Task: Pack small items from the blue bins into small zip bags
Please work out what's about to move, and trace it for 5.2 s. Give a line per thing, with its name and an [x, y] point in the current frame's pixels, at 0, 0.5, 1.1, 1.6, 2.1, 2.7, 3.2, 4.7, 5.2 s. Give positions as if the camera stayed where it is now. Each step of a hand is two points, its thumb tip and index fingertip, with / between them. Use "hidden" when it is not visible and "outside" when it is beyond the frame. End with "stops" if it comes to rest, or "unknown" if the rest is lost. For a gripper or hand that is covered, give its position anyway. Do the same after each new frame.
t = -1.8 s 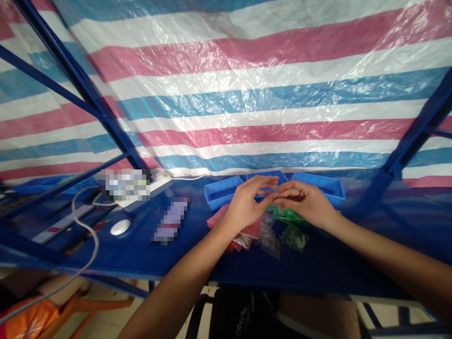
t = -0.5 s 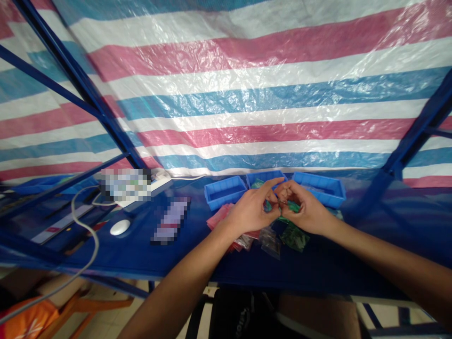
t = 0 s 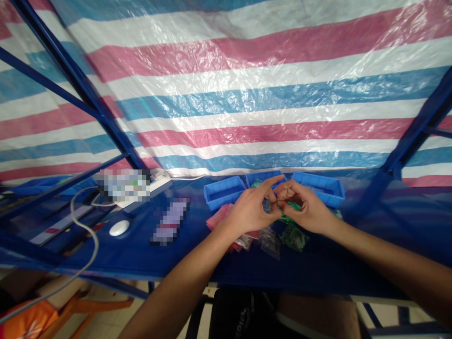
small clear zip bag: [280, 201] [277, 199] [274, 192] [276, 192] [277, 190] [276, 194] [276, 191] hidden hidden
left hand: [276, 209]/[285, 178] [273, 208]/[283, 183] [273, 195]/[275, 174] [280, 197]/[283, 186] [275, 193]/[277, 179] [280, 198]/[282, 191] [276, 193]/[277, 179] [266, 209]/[272, 208] [271, 212]/[278, 199]
right hand: [279, 207]/[277, 196] [277, 203]/[276, 194] [279, 197]/[280, 188] [281, 196]/[282, 190] [281, 194]/[283, 183] [279, 199]/[279, 186] [280, 196]/[280, 189] [288, 195]/[284, 195] [284, 198]/[279, 193]

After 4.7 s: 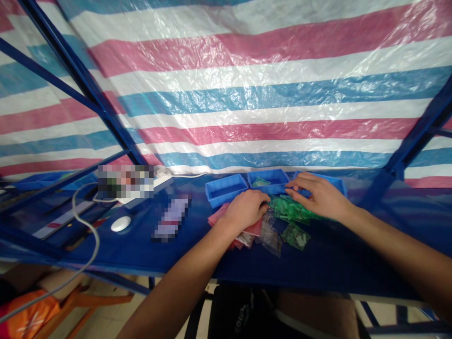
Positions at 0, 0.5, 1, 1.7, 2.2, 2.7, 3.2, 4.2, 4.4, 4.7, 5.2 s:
small clear zip bag: hidden hidden [269, 207] [272, 188] [277, 192] [276, 190] [277, 194] [281, 191] [285, 188] [281, 189] [277, 188]
left hand: [268, 207]/[273, 206] [273, 210]/[280, 197] [270, 208]/[272, 211] [267, 191]/[271, 189] [278, 199]/[283, 192] [276, 198]/[279, 183] [274, 200]/[277, 188] [278, 196]/[283, 178] [277, 192]/[279, 178] [284, 198]/[286, 186] [279, 192]/[279, 186]
right hand: [290, 193]/[286, 193] [286, 196]/[281, 191] [285, 197]/[279, 187] [283, 196]/[278, 184] [284, 193]/[283, 187] [281, 198]/[281, 190] [280, 200]/[280, 191] [282, 196]/[283, 187] [284, 190]/[287, 186] [285, 190]/[286, 188] [283, 194]/[281, 185]

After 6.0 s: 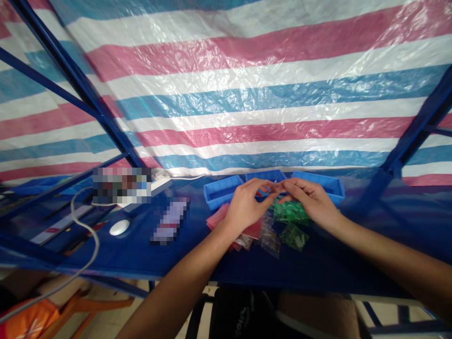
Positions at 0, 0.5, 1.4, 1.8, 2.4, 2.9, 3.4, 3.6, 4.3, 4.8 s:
small clear zip bag: [277, 189] [274, 192] [307, 165] [304, 166] [304, 168] hidden hidden hidden hidden hidden
small green zip bag: hidden hidden hidden hidden hidden [270, 201] [282, 194] [283, 193] [281, 191] [279, 188]
left hand: [278, 196]/[278, 187] [274, 194]/[277, 183] [275, 214]/[278, 207] [274, 214]/[276, 215] [273, 213]/[279, 212] [267, 205]/[272, 205] [274, 192]/[277, 187] [276, 193]/[277, 186] [282, 201]/[283, 185] [276, 194]/[280, 188]
right hand: [286, 185]/[279, 190] [280, 196]/[277, 188] [311, 169]/[304, 167] [313, 170]/[305, 167] [312, 169]/[305, 166] [300, 179]/[301, 175] [280, 200]/[277, 190] [279, 200]/[277, 191] [283, 191]/[280, 180] [290, 182]/[281, 194]

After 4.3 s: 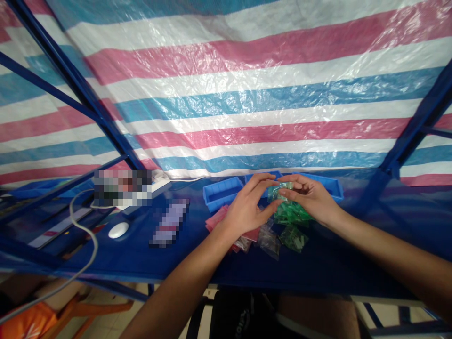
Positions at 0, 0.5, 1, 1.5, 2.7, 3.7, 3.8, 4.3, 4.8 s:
small green zip bag: [279, 192] [277, 189] [282, 186] [276, 189] [276, 189] [274, 187] [276, 187] [278, 191] [253, 175]
left hand: [281, 202]/[282, 186] [275, 196]/[278, 189] [285, 208]/[286, 186] [273, 193]/[275, 191] [274, 194]/[277, 184] [274, 191]/[273, 190] [274, 192]/[273, 193] [277, 198]/[281, 190] [252, 186]/[257, 176]
right hand: [281, 192]/[279, 181] [288, 184]/[280, 195] [286, 187]/[295, 200] [285, 187]/[289, 189] [284, 190]/[279, 190] [288, 186]/[285, 186] [284, 192]/[282, 188] [286, 185]/[282, 184] [286, 184]/[279, 183]

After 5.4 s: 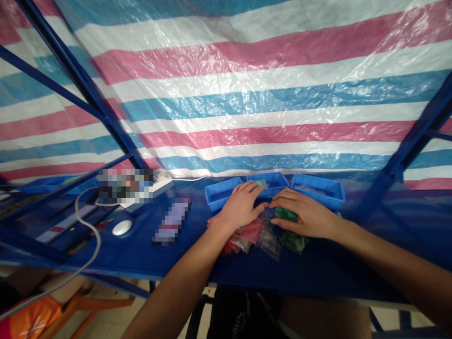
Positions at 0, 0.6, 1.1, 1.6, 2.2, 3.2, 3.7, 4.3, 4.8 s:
small green zip bag: hidden [283, 220] [284, 212] [285, 203] [281, 195] [283, 198] [277, 192] [309, 166] [306, 171]
left hand: [266, 204]/[268, 188] [258, 198]/[268, 191] [266, 199]/[273, 194] [280, 209]/[286, 184] [279, 204]/[285, 187] [280, 206]/[286, 194] [277, 200]/[276, 182] [279, 214]/[279, 208] [274, 220]/[273, 207]
right hand: [276, 224]/[268, 211] [277, 223]/[270, 221] [282, 215]/[274, 215] [287, 199]/[286, 192] [280, 201]/[281, 188] [285, 192]/[289, 201] [285, 197]/[285, 199] [314, 172]/[309, 166] [310, 175]/[303, 166]

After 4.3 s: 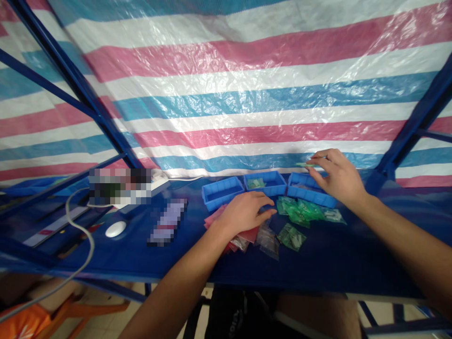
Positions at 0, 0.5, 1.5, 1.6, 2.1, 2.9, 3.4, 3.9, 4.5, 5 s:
small green zip bag: [305, 165] [302, 169] hidden hidden [275, 179] stops
small clear zip bag: hidden hidden [267, 193] [269, 193] [271, 195] [274, 196] [273, 195] [280, 191] [272, 195] [276, 197]
left hand: [276, 212]/[276, 206] [271, 218]/[270, 206] [266, 191]/[270, 185] [269, 191]/[272, 185] [274, 195]/[275, 187] [272, 204]/[279, 188] [272, 206]/[277, 185] [278, 202]/[281, 194] [268, 200]/[276, 188] [271, 204]/[280, 199]
right hand: [310, 171]/[305, 164] [306, 173]/[299, 164] [278, 198]/[272, 187] [278, 201]/[273, 188] [277, 202]/[276, 190] [275, 204]/[276, 192] [276, 201]/[275, 191] [280, 193]/[280, 178] [278, 198]/[275, 190] [277, 200]/[278, 194]

